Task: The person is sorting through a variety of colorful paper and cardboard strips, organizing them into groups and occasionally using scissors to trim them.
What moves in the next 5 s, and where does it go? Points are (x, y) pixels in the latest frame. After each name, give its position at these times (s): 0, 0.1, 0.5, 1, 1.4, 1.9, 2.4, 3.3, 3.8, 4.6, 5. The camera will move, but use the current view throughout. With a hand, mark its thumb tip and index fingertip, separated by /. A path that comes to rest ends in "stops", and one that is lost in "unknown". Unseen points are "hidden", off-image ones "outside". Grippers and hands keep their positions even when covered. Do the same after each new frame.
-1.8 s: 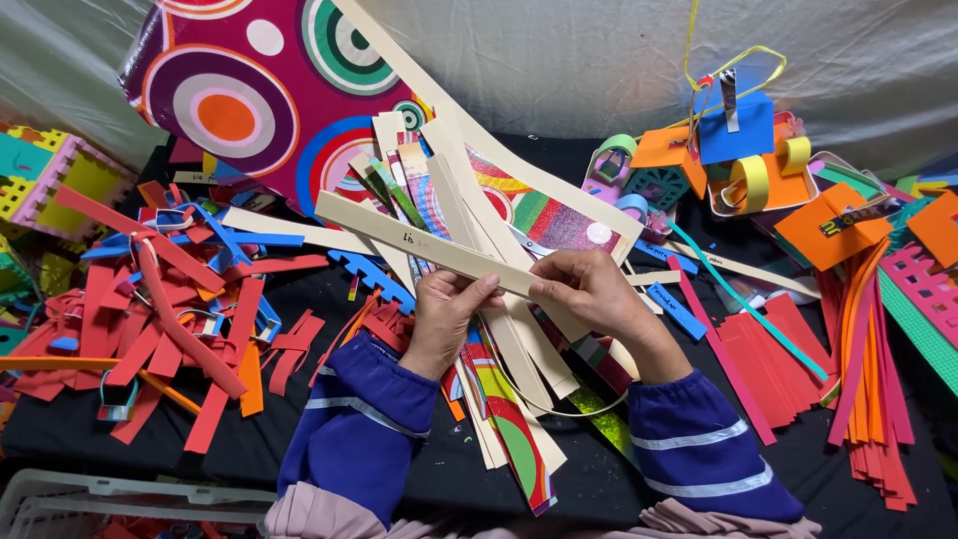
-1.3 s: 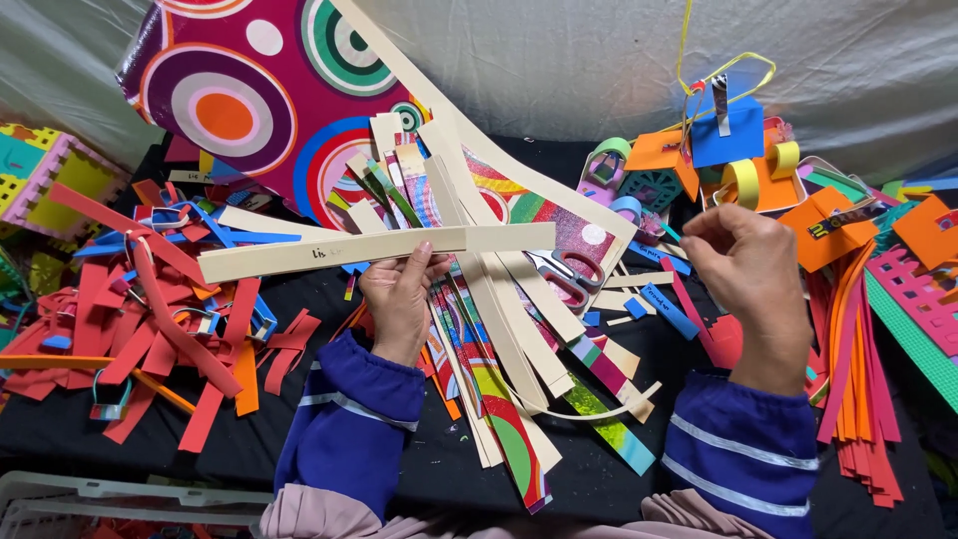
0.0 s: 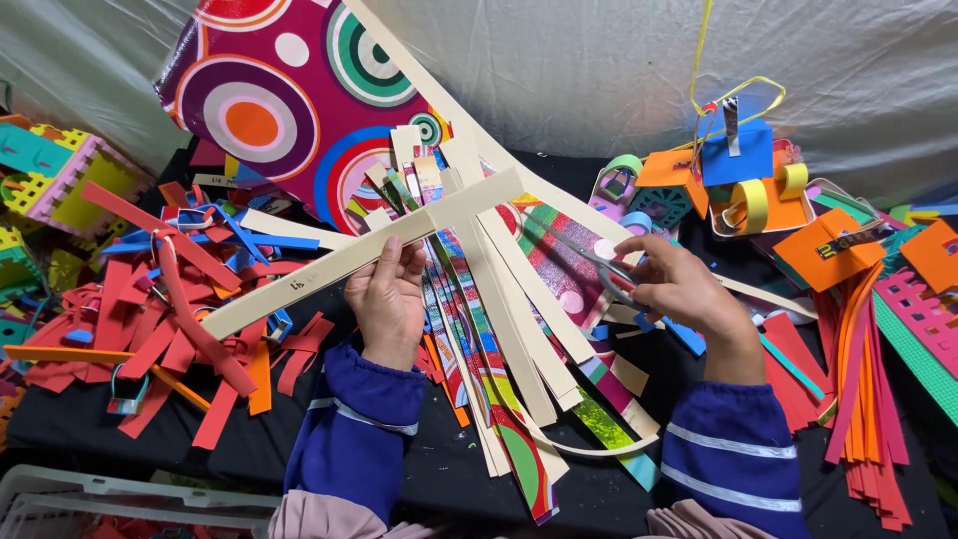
stacked cream strips with handwritten label: (364, 252) (359, 250) (351, 245) (386, 253) (398, 256) (399, 257) (402, 258) (401, 262) (363, 277) (463, 226) (484, 227)
scissors with red and gray handles: (599, 264) (598, 241) (524, 296) (506, 280) (498, 278) (495, 276) (495, 273) (490, 268) (494, 266) (579, 248) (588, 252)
left hand: (396, 240)/(393, 233) (385, 238)/(380, 230) (368, 238)/(364, 228) (412, 246)/(405, 234) (430, 250)/(423, 238) (432, 252)/(425, 241) (434, 254)/(429, 243) (435, 252)/(430, 244) (433, 251)/(429, 246) (476, 287)/(489, 263) (499, 298)/(510, 280)
right hand: (636, 297)/(615, 258) (624, 293)/(614, 242) (550, 364)/(521, 293) (511, 334)/(505, 283) (500, 326)/(499, 282) (496, 320)/(494, 282) (497, 316)/(494, 280) (491, 316)/(491, 285) (495, 311)/(494, 286) (585, 281)/(594, 263) (531, 273)/(527, 260)

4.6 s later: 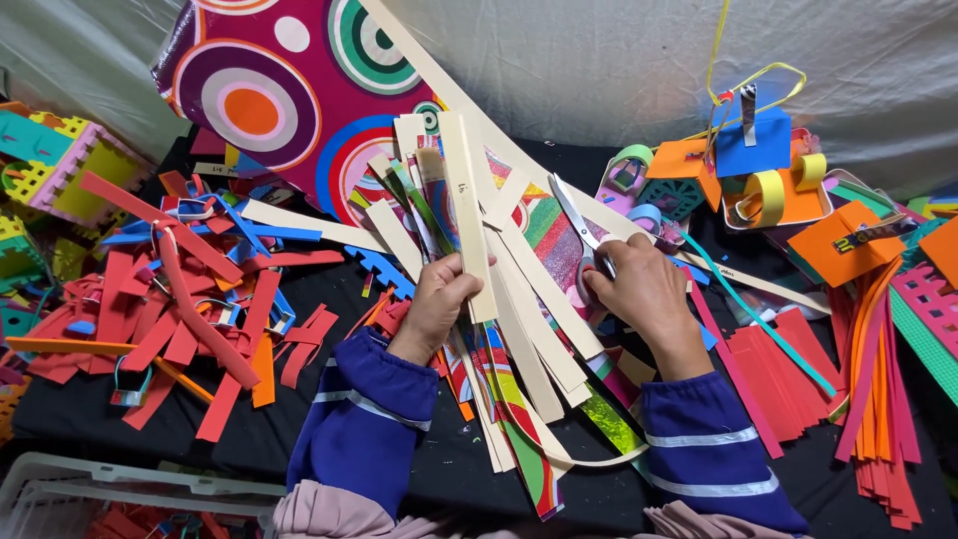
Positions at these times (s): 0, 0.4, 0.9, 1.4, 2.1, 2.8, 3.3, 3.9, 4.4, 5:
stacked cream strips with handwritten label: (467, 217) (489, 218) (525, 233) (546, 225) (542, 228) (547, 231) (551, 232) (545, 234) stops
magenta sheet with circle pattern: (311, 93) (311, 93) (311, 93) (311, 93) (311, 93) (311, 93) (311, 93) (311, 93) (305, 75) (354, 84)
long plain cream strip: (317, 228) (317, 228) (317, 228) (317, 228) (317, 228) (317, 228) (317, 228) (317, 228) (285, 205) (312, 219)
left hand: (480, 279)/(494, 255) (503, 291)/(515, 273) (526, 304)/(524, 302) (507, 310)/(515, 268) (507, 311)/(518, 265) (511, 315)/(520, 267) (503, 295)/(502, 257) (356, 192)/(339, 185) (357, 188)/(336, 178) (437, 221)/(408, 189)
right hand: (593, 273)/(601, 255) (537, 265)/(533, 252) (520, 277)/(520, 264) (534, 267)/(530, 260) (535, 272)/(534, 246) (537, 268)/(537, 243) (545, 263)/(545, 241) (540, 268)/(539, 244) stops

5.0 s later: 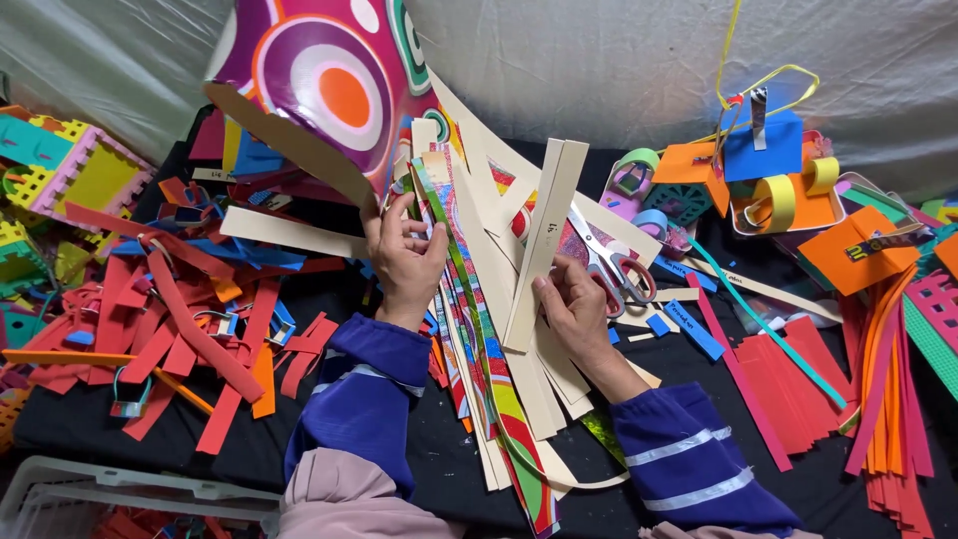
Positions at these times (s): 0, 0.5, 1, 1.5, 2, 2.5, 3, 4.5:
magenta sheet with circle pattern: (352, 90) (397, 103) (387, 102) (382, 95) (367, 93) (321, 100) stops
long plain cream strip: (307, 235) (379, 240) (367, 238) (341, 233) (295, 227) (290, 236) (271, 251) (232, 225)
left hand: (438, 227)/(409, 195) (460, 233)/(452, 219) (451, 231)/(447, 211) (444, 233)/(438, 209) (413, 225)/(407, 206) (414, 267)/(390, 223) (363, 262)/(357, 276) (295, 225)/(298, 223)

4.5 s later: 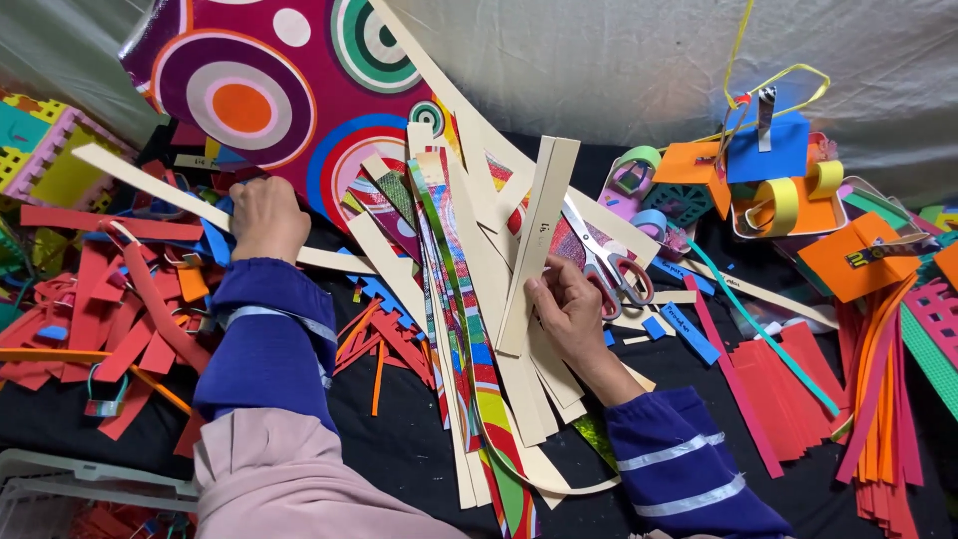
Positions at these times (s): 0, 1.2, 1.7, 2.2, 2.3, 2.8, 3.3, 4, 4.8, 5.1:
stacked cream strips with handwritten label: (536, 244) (542, 244) (533, 224) (528, 233) (526, 233) (507, 268) stops
small cream tag with handwriting: hidden (248, 173) (544, 259) (539, 260) (538, 261) (520, 277) (526, 277) (530, 275) (528, 274) (536, 282)
left hand: (284, 218)/(287, 216) (213, 185)/(228, 169) (542, 306)/(548, 308) (521, 291)/(533, 298) (519, 291)/(529, 296) (513, 280)/(507, 251) (512, 282)/(506, 257) stops
right hand: (535, 279)/(535, 254) (536, 278)/(537, 252) (538, 286)/(533, 260) (537, 284)/(529, 258) (536, 284)/(528, 258) (540, 290)/(525, 266) (553, 286)/(538, 269) (554, 278)/(548, 248) (542, 280)/(531, 263) (545, 280)/(536, 273)

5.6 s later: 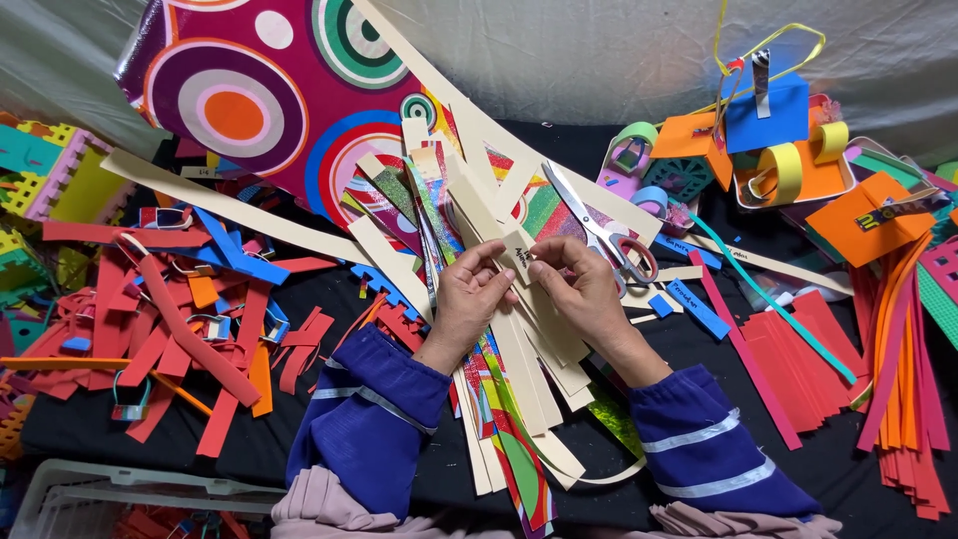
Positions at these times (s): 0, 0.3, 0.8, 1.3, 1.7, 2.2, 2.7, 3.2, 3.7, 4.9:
stacked cream strips with handwritten label: (512, 262) (500, 245) (523, 247) (523, 249) (519, 237) (514, 237) (513, 238) (513, 237) (514, 239) (522, 246)
small cream tag with handwriting: (519, 255) (512, 260) (487, 259) (340, 195) (366, 188) (345, 218) stops
long plain cream strip: (238, 210) (238, 210) (238, 210) (238, 210) (238, 210) (208, 215) (249, 214) stops
left hand: (513, 276)/(504, 241) (508, 265)/(511, 254) (487, 254)/(491, 238) (338, 194)/(341, 205) (376, 198)/(360, 188) (354, 213)/(316, 215) (370, 211)/(343, 207) (360, 203)/(340, 211) (300, 205)/(278, 195) (410, 211)/(398, 202)
right hand: (533, 264)/(532, 250) (517, 276)/(522, 258) (538, 273)/(538, 232) (539, 272)/(535, 234) (537, 265)/(536, 228) (535, 267)/(535, 232) stops

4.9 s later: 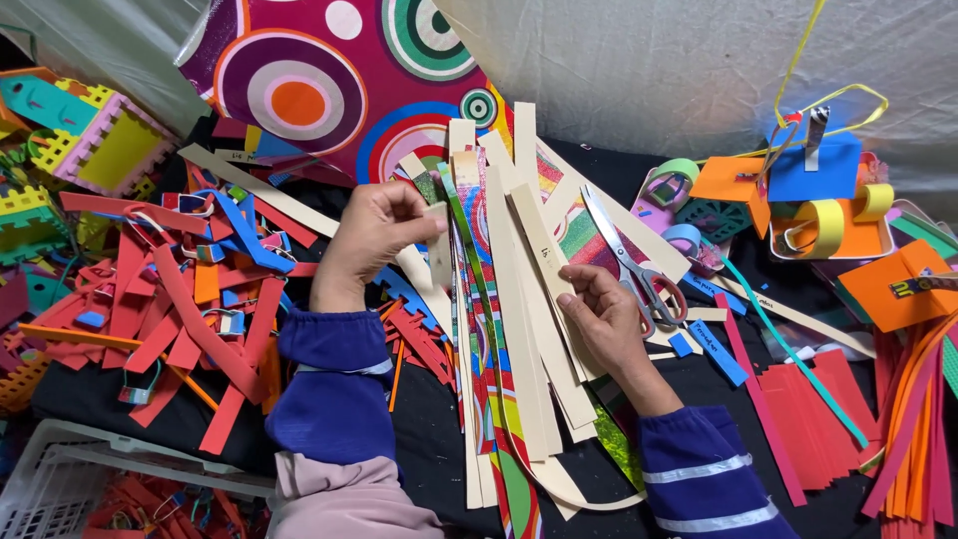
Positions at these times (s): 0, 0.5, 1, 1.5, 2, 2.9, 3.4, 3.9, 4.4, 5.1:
stacked cream strips with handwritten label: (554, 279) (559, 282) (554, 328) (565, 364) stops
short cream strip with handwritten label: (439, 247) (507, 275) (490, 260) (492, 269) (489, 271) (517, 285) (523, 282) (516, 264) stops
short plain cream offcut: (561, 201) (561, 201) (561, 201) (556, 207) (529, 270) (527, 277) (524, 283) (522, 273) (533, 265) (538, 266)
left hand: (444, 227)/(434, 217) (544, 248)/(552, 243) (477, 218)/(488, 206) (461, 227)/(482, 220) (478, 235)/(490, 218) (507, 244)/(528, 231) (505, 241)/(525, 227) (514, 248)/(524, 226) (527, 259)/(521, 237) (528, 257)/(528, 237)
right hand: (559, 294)/(563, 264) (560, 295)/(565, 264) (536, 320)/(525, 297) (542, 221)/(564, 204) (536, 286)/(541, 258) (539, 289)/(544, 267) (533, 296)/(536, 273) (539, 290)/(544, 265) (542, 285)/(549, 263) (556, 279)/(555, 259)

